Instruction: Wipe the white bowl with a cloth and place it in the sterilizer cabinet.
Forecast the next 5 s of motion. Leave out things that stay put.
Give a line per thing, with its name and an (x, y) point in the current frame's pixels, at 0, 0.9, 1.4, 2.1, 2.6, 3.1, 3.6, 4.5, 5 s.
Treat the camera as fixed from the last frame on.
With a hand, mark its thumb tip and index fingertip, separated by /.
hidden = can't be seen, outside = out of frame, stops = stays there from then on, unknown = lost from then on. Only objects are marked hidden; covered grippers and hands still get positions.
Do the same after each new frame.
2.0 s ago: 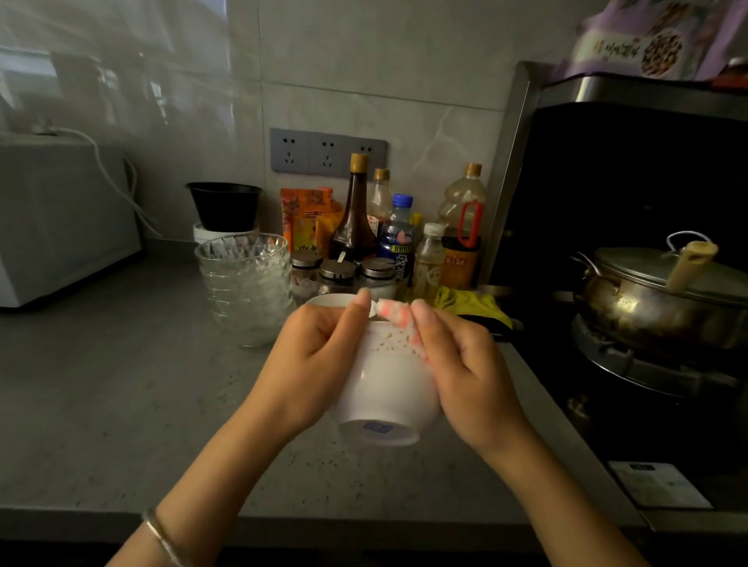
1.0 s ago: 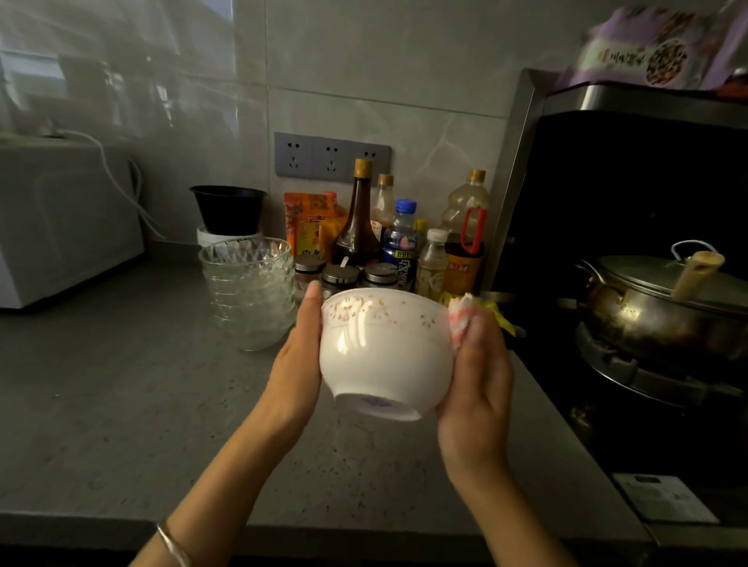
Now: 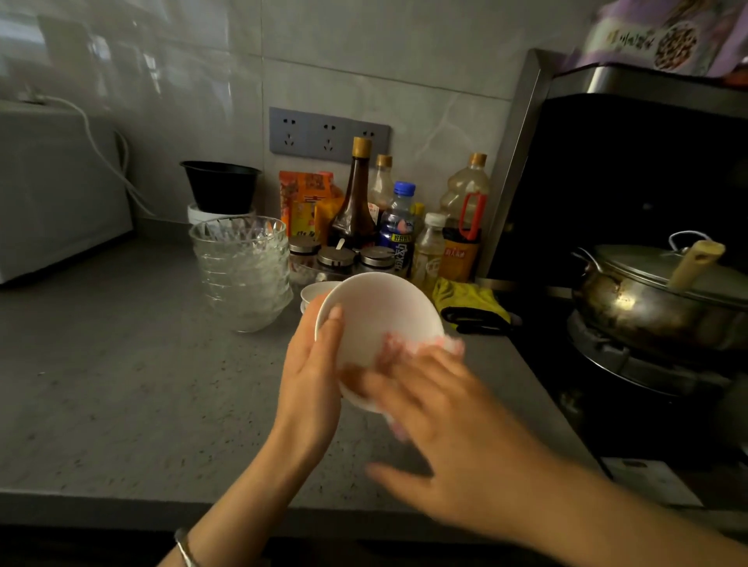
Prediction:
white ceramic bowl with floral rim: (378, 337) (395, 341) (408, 348) (383, 391) (374, 389) (377, 397) (374, 383) (389, 397) (401, 416)
pink and white striped cloth: (411, 360) (409, 384) (404, 404) (414, 415) (407, 413) (402, 429) (396, 437) (416, 400) (403, 358)
left hand: (340, 305)/(365, 289) (364, 329)/(380, 294) (383, 346)/(385, 304) (364, 348)/(395, 329) (356, 347)/(385, 324) (360, 349)/(384, 321) (350, 348)/(371, 315) (380, 334)/(406, 337) (378, 341)/(408, 355)
right hand: (361, 467)/(352, 365) (363, 412)/(340, 380) (380, 427)/(366, 403) (411, 472)/(387, 425) (398, 454)/(380, 412) (397, 472)/(377, 427) (402, 439)/(373, 414) (439, 491)/(388, 442) (444, 430)/(380, 384)

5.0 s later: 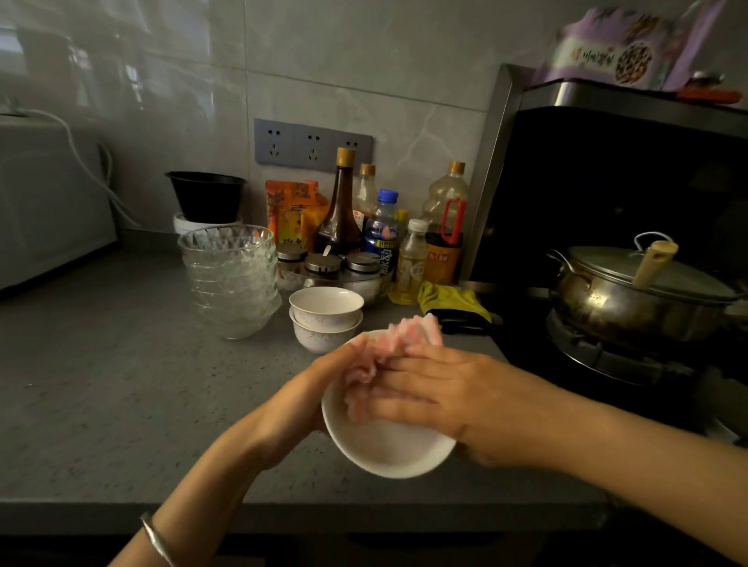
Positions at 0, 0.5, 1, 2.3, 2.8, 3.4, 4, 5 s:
white ceramic bowl with floral rim: (388, 412) (383, 394) (376, 396) (385, 407) (382, 386) (376, 359) (367, 349) (381, 352)
pink and white striped cloth: (388, 357) (383, 385) (377, 410) (372, 401) (402, 360) (456, 285) (401, 323) (411, 311)
left hand: (364, 341)/(393, 354) (363, 335)/(390, 343) (344, 338)/(375, 336) (373, 340)/(396, 359) (355, 312)/(382, 311) (326, 308)/(379, 316) (331, 304)/(372, 319) (353, 297)/(383, 309)
right hand: (428, 422)/(367, 382) (396, 498)/(357, 400) (380, 490)/(383, 405) (385, 503)/(364, 424) (390, 433)/(369, 395) (466, 270)/(438, 258) (382, 378)/(373, 325) (405, 330)/(394, 286)

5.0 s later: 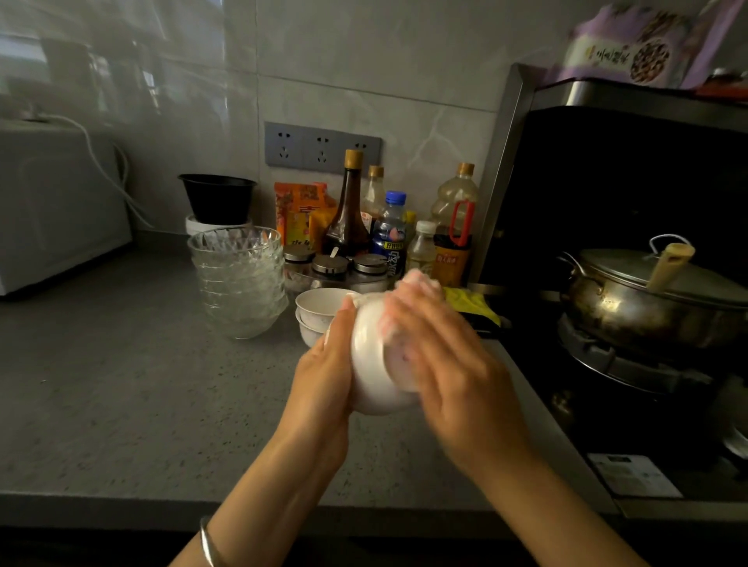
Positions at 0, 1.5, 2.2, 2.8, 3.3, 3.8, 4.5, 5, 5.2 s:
white ceramic bowl with floral rim: (383, 354) outside outside outside outside outside outside hidden hidden
pink and white striped cloth: (414, 313) (471, 438) (471, 438) (471, 438) (471, 438) (471, 438) (471, 438) (454, 433) (453, 435)
left hand: (356, 298)/(387, 311) outside outside outside outside outside (485, 414)/(472, 371) (427, 440)/(432, 416) (425, 436)/(433, 418)
right hand: (407, 332)/(396, 288) outside outside outside outside outside (558, 470)/(555, 396) (469, 453)/(468, 443) (479, 434)/(474, 437)

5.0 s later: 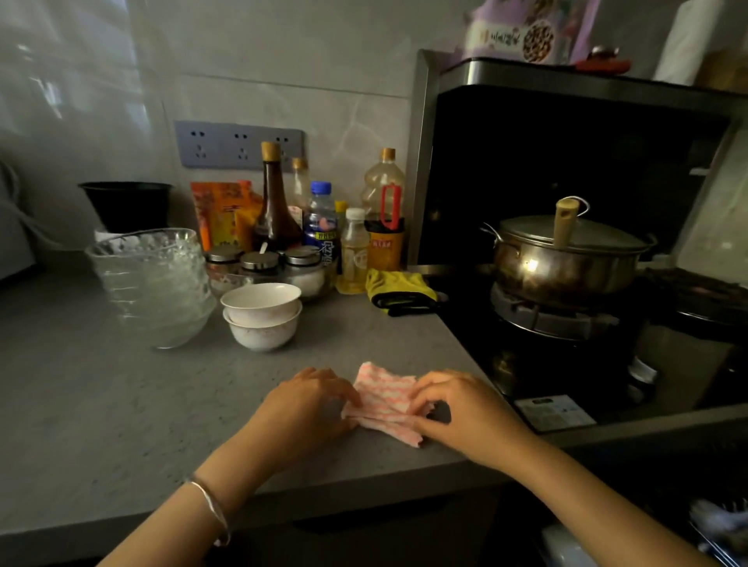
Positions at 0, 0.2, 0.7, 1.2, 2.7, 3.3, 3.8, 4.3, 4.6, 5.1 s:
pink and white striped cloth: (387, 402) (384, 403) (381, 388) (336, 361) (274, 285) (295, 315) (323, 318) (322, 309) (303, 296) (287, 268)
white ceramic bowl with floral rim: (262, 304) (262, 304) (262, 304) (262, 304) (272, 316) (284, 331) (291, 329) (295, 330) (280, 324) (275, 306)
left hand: (362, 414)/(368, 392) (360, 411)/(367, 393) (363, 401)/(367, 378) (352, 305)/(357, 315) (222, 252)/(272, 316) (245, 254)/(256, 334) (238, 270)/(273, 322) (237, 244)/(276, 308) (231, 236)/(235, 327) (217, 225)/(235, 313)
right hand: (403, 419)/(403, 410) (405, 397)/(405, 402) (400, 391)/(401, 391) (332, 310)/(288, 332) (288, 256)/(279, 227) (301, 265)/(286, 227) (327, 259)/(285, 248) (310, 236)/(314, 292) (284, 242)/(295, 243) (294, 261)/(289, 205)

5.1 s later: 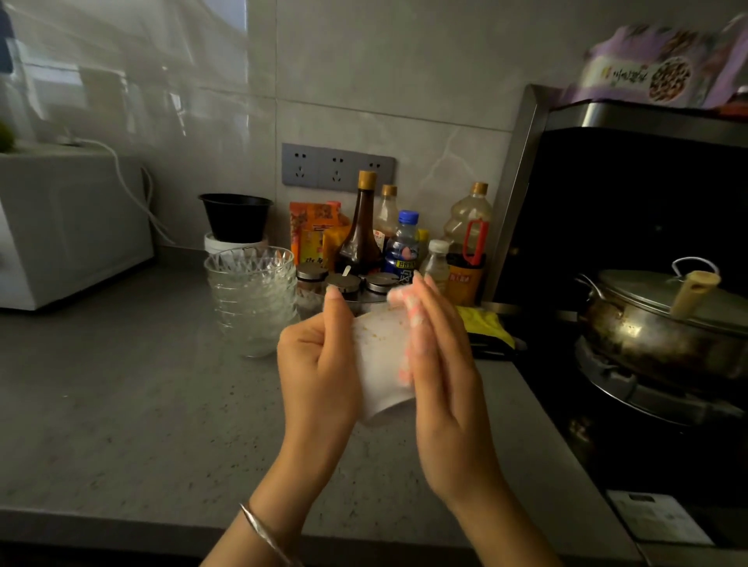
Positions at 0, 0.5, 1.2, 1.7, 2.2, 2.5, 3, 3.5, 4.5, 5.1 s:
pink and white striped cloth: (409, 337) (429, 364) (471, 353) (411, 363) (419, 364) (391, 345) (440, 355) (420, 369) (445, 424) (435, 361)
white ceramic bowl with floral rim: (382, 362) (386, 363) (407, 373) (389, 375) (376, 353) (377, 371) (398, 383) (378, 372) (391, 366) (393, 391)
left hand: (343, 279)/(344, 363) (328, 295)/(344, 362) (351, 291)/(375, 355) (365, 279)/(352, 356) (311, 280)/(333, 353) (369, 281)/(355, 359) (373, 285)/(362, 362) (323, 284)/(348, 339) (323, 287)/(346, 338) (370, 295)/(344, 367)
right hand: (416, 330)/(413, 268) (443, 350)/(432, 283) (475, 292)/(441, 350) (422, 338)/(393, 300) (436, 354)/(434, 277) (394, 329)/(380, 269) (441, 300)/(415, 355) (439, 355)/(424, 291) (441, 350)/(441, 317) (438, 306)/(399, 354)

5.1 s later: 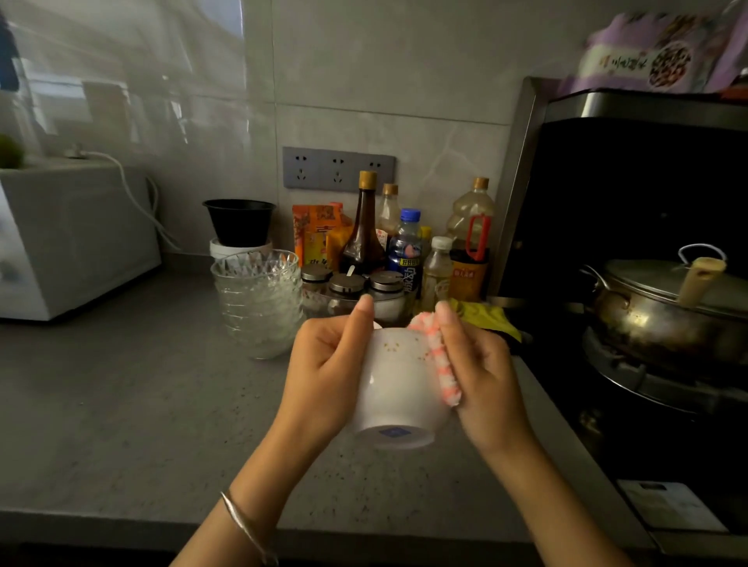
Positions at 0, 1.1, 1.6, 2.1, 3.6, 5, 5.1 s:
pink and white striped cloth: (439, 357) (436, 337) (416, 352) (384, 360) (417, 376) (419, 378) (400, 395)
white ceramic bowl with floral rim: (400, 387) (392, 363) (401, 392) (384, 376) (393, 367) (402, 342) (409, 343)
left hand: (374, 294)/(351, 366) (333, 303)/(363, 358) (394, 310)/(371, 376) (356, 329)/(382, 355) (352, 335)/(379, 326) (389, 351)/(389, 312) (395, 350)/(391, 310)
right hand: (441, 302)/(404, 351) (442, 312)/(415, 290) (428, 314)/(412, 367) (375, 380)/(363, 325) (404, 368)/(394, 332) (407, 402)/(394, 384) (381, 405)/(369, 386)

